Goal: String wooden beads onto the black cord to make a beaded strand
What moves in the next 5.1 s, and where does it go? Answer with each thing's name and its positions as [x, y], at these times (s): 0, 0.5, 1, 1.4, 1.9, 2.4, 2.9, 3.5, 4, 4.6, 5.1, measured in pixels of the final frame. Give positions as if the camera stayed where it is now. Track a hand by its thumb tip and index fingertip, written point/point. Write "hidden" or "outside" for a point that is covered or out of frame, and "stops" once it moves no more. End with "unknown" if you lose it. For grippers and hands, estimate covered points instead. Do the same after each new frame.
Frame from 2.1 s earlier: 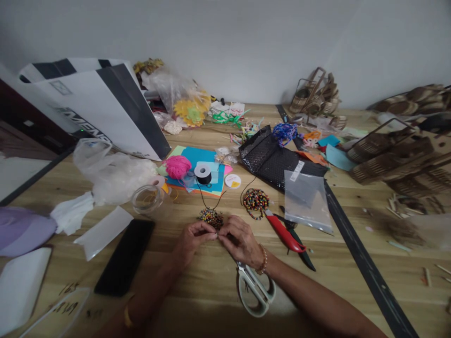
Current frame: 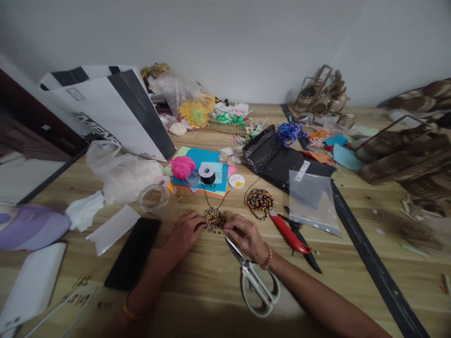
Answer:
left hand: [203, 224]/[208, 225] [202, 223]/[205, 226] [208, 224]/[210, 226] [210, 222]/[212, 225] [220, 231]/[219, 229] [219, 233]/[219, 231] [220, 233]/[219, 231] [220, 235]/[220, 234] [222, 236]/[218, 236] [222, 236]/[216, 239] [221, 232]/[217, 237]
right hand: [225, 230]/[224, 233] [226, 228]/[225, 233] [226, 227]/[226, 232] [226, 228]/[226, 231] [228, 230]/[227, 233] [228, 233]/[226, 234] [227, 234]/[224, 235] [226, 235]/[223, 236] [224, 240]/[222, 238] [223, 241]/[221, 237] [226, 237]/[224, 237]

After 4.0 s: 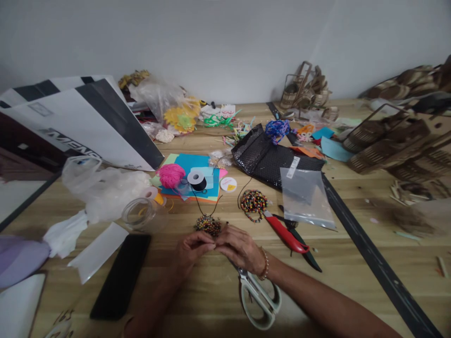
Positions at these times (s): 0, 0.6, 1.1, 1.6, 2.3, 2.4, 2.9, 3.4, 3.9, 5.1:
beaded strand on cord: [215, 244] [215, 244] [216, 243] [218, 239] [232, 244] [234, 244] [238, 239] [240, 239] [239, 239] [236, 233]
left hand: [215, 247]/[212, 247] [216, 247]/[210, 250] [214, 242]/[210, 248] [219, 240]/[218, 243] [221, 235]/[227, 233] [222, 237]/[230, 233] [220, 234]/[223, 237] [225, 233]/[225, 236] [228, 221]/[226, 223] [212, 195]/[210, 199]
right hand: [217, 251]/[215, 249] [216, 252]/[214, 249] [219, 248]/[217, 248] [222, 243]/[220, 241] [232, 235]/[237, 238] [238, 234]/[242, 237] [248, 235]/[251, 238] [246, 233]/[249, 237] [246, 233]/[249, 236] [266, 232]/[269, 234]

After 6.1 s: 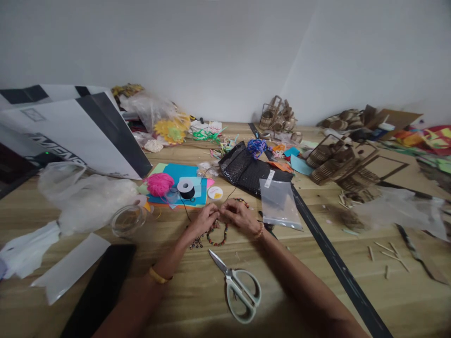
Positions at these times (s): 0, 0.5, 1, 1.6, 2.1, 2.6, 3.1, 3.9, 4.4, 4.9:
beaded strand on cord: [217, 243] [218, 243] [218, 243] [223, 240] [224, 237] stops
left hand: [224, 213]/[218, 215] [224, 212]/[219, 214] [222, 211]/[218, 213] [219, 223]/[220, 224] [217, 244]/[218, 247] [215, 224]/[216, 224] [224, 221]/[225, 223] [213, 226]/[224, 226] [213, 227]/[228, 222] [213, 229]/[229, 226]

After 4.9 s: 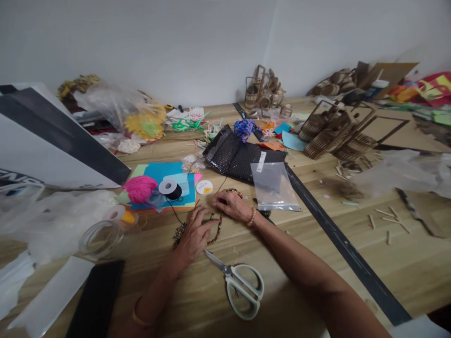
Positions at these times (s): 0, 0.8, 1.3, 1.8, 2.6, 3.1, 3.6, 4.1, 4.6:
left hand: [205, 228]/[222, 222] [206, 230]/[222, 225] [207, 231]/[222, 228] [206, 230]/[221, 229] [207, 234]/[221, 234] [205, 240]/[222, 235] [204, 241]/[221, 239] stops
right hand: [215, 204]/[214, 206] [212, 207]/[213, 210] [213, 208]/[213, 211] [212, 207]/[214, 209] [214, 214]/[215, 217] [216, 217]/[216, 220] stops

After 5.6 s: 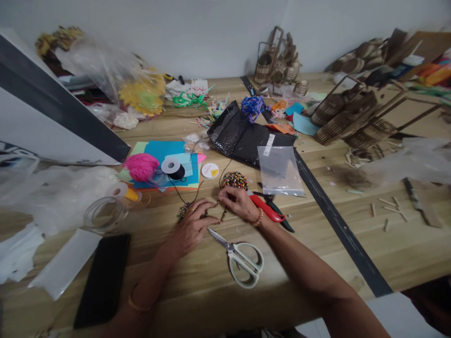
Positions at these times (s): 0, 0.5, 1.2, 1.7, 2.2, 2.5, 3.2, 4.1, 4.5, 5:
left hand: [205, 222]/[221, 223] [205, 222]/[218, 226] [202, 220]/[215, 225] [200, 220]/[214, 225] [202, 217]/[208, 219] [203, 217]/[204, 220] [204, 217]/[205, 218] [201, 214]/[207, 215] [202, 214]/[209, 214] [200, 212]/[209, 211]

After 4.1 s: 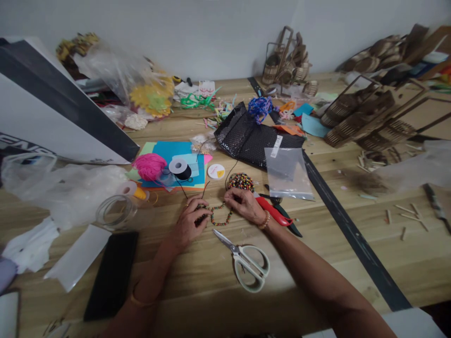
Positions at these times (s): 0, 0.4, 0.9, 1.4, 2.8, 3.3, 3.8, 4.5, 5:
left hand: [207, 215]/[213, 216] [208, 215]/[215, 215] [206, 212]/[215, 211] [208, 211]/[216, 210] [217, 208]/[219, 209] stops

